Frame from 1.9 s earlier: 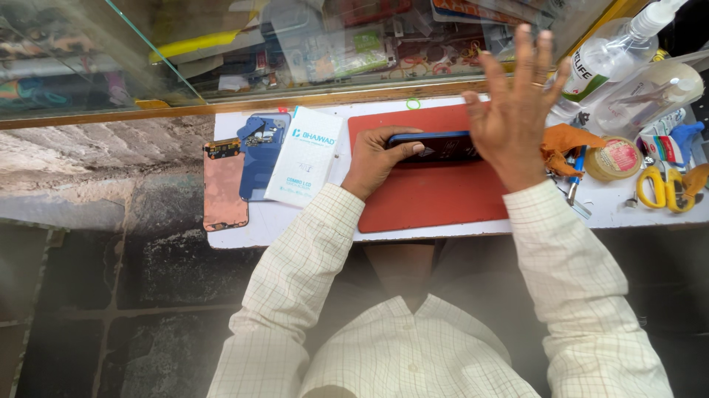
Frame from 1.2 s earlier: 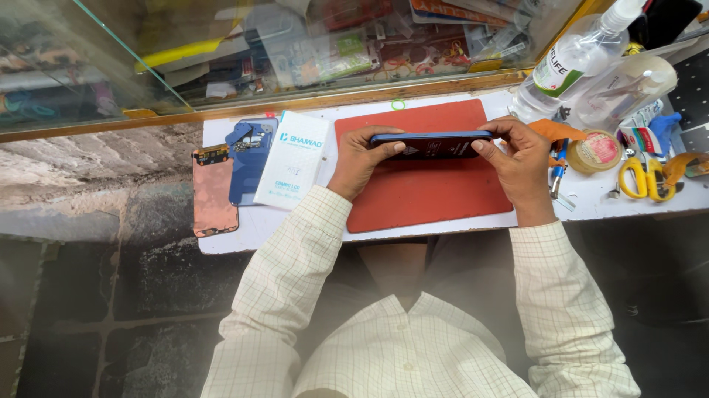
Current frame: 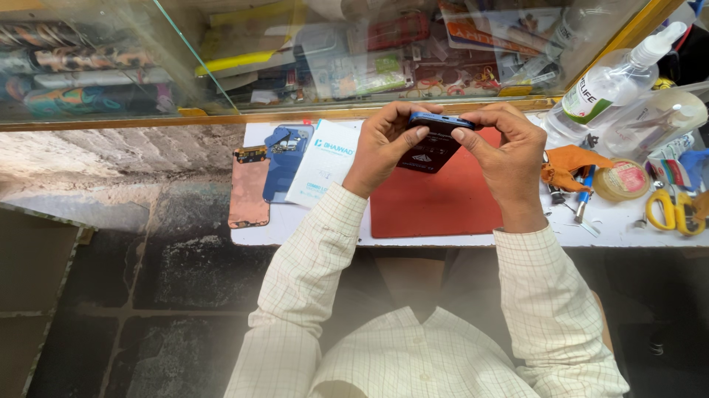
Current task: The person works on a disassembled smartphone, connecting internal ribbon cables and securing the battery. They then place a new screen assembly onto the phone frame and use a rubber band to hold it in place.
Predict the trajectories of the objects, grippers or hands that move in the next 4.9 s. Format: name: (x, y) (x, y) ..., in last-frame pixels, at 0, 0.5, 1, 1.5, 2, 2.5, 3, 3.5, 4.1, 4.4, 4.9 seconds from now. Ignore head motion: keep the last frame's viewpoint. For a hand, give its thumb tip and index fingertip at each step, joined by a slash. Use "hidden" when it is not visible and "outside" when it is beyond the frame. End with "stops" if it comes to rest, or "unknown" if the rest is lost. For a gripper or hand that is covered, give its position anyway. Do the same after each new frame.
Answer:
left hand: (422, 130)/(424, 114) (417, 125)/(421, 114) (413, 137)/(414, 127) (414, 123)/(420, 115) (430, 126)/(424, 120) (413, 129)/(421, 114) (419, 132)/(424, 118) (420, 128)/(423, 114) stops
right hand: (455, 134)/(464, 117) (445, 137)/(453, 119) (439, 137)/(444, 139) (441, 126)/(448, 131) (444, 124)/(448, 130) (448, 122)/(451, 126) (418, 121)/(462, 131) (445, 120)/(453, 123) (437, 118)/(458, 125) (414, 119)/(465, 128) (444, 117)/(454, 121)

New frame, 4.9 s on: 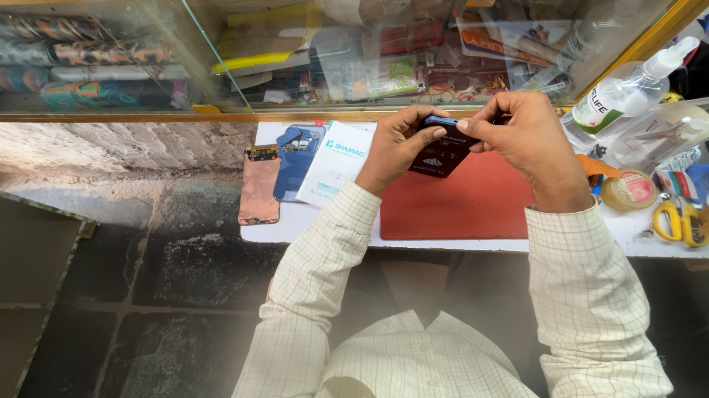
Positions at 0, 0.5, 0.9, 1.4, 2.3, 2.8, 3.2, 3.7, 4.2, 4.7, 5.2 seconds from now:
left hand: (442, 131)/(446, 116) (446, 131)/(448, 116) (448, 132)/(451, 118) (444, 131)/(448, 116) (437, 132)/(445, 120) (437, 133)/(442, 119) (433, 132)/(437, 117) (430, 131)/(435, 117) (431, 131)/(435, 115) (429, 130)/(434, 117) (393, 128)/(393, 117)
right hand: (464, 122)/(473, 126) (470, 123)/(480, 127) (457, 122)/(483, 130) (462, 122)/(476, 126) (435, 122)/(482, 133) (468, 127)/(475, 129) (467, 126)/(470, 125) (428, 121)/(475, 124) (473, 128)/(465, 121) (425, 125)/(473, 127) (462, 171)/(465, 161)

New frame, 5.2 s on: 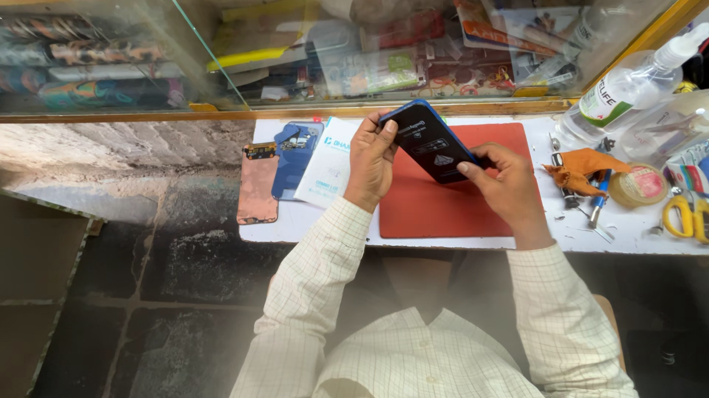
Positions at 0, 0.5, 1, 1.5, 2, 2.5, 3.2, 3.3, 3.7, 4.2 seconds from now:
blue-framed smartphone with new screen: (432, 142) (459, 167) (461, 169) (458, 169) (448, 167) (448, 169) (454, 167) (457, 165) (457, 165) (478, 159)
left hand: (390, 123)/(390, 113) (427, 162)/(424, 146) (433, 169)/(432, 156) (431, 166)/(430, 155) (431, 164)/(431, 155) (430, 166)/(432, 154) (430, 158)/(430, 149) (427, 155)/(427, 146) (421, 151)/(420, 146) (438, 174)/(439, 160)
right hand: (462, 167)/(465, 157) (486, 170)/(493, 158) (490, 173)/(495, 158) (492, 171)/(499, 166) (455, 163)/(481, 162) (439, 164)/(461, 155) (488, 157)/(495, 145) (498, 159)/(500, 147) (502, 157)/(514, 140) (491, 163)/(483, 152)

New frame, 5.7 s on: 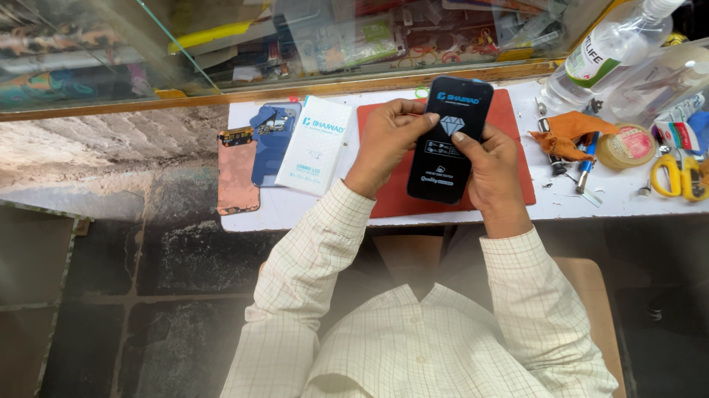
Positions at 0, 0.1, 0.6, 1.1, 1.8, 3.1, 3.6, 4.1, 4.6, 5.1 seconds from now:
blue-framed smartphone with new screen: (450, 139) (447, 139) (436, 137) (436, 137) (435, 143) (434, 126) (434, 128) (431, 117) stops
left hand: (430, 118)/(428, 113) (434, 123)/(434, 111) (418, 120)/(423, 116) (420, 122)/(422, 113) (419, 125)/(423, 122) (422, 127)/(420, 109) (415, 94)/(426, 87) (410, 62)/(421, 60) (408, 67)/(420, 57) (405, 72)/(415, 62)
right hand: (456, 135)/(453, 124) (452, 134)/(450, 126) (470, 124)/(465, 123) (472, 124)/(466, 125) (471, 117)/(466, 126) (472, 98)/(476, 93) (470, 99)/(472, 96) (463, 72)/(463, 73) (460, 65)/(461, 70) (450, 80)/(456, 77)

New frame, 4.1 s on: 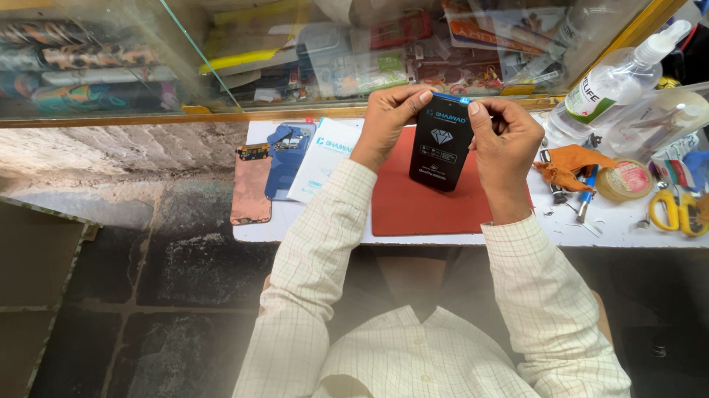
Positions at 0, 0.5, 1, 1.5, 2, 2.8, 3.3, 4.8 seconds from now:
blue-framed smartphone with new screen: (443, 142) (441, 140) (438, 141) (439, 147) (445, 152) (432, 175) (431, 177) (425, 174)
sliding glass cabinet door: (404, 52) (404, 52) (404, 52) (404, 52) (404, 52) (404, 52) (404, 52) outside
left hand: (425, 93)/(435, 91) (423, 97)/(435, 89) (420, 102)/(429, 93) (425, 116)/(430, 104) (431, 161)/(434, 142) (459, 205)/(456, 184) (429, 207)/(425, 158) (221, 227)/(243, 209)
right hand: (473, 104)/(473, 105) (471, 98)/(471, 103) (461, 111)/(467, 108) (463, 123)/(468, 121) (469, 152)/(475, 142) (468, 174)/(468, 159) (464, 175)/(467, 161) outside

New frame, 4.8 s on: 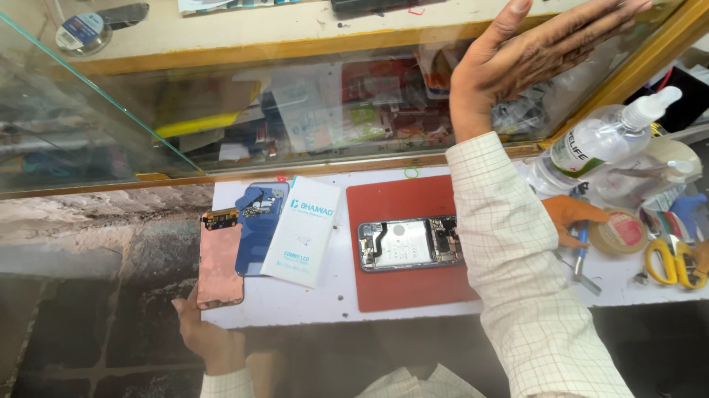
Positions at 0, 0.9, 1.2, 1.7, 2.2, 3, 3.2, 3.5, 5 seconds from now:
sliding glass cabinet door: (371, 83) (360, 93) (236, 103) (119, 125) stops
green rubber band: (411, 172) (411, 172) (410, 171) (407, 168) hidden hidden hidden hidden (459, 220)
left hand: (179, 303)/(205, 276) (159, 304)/(188, 272) (164, 304)/(191, 274) (169, 298)/(160, 290) (301, 294)/(282, 279) (357, 264)/(345, 244) (354, 260)/(344, 241) (350, 258)/(341, 240) (425, 277)/(428, 226)
right hand: (516, 20)/(605, 15) (520, 68)/(575, 64) (379, 99)/(442, 76) (400, 158)/(403, 156) (406, 167)/(410, 166) (390, 170)/(401, 171) (386, 170)/(397, 172) (389, 167)/(398, 167) (470, 272)/(453, 234)

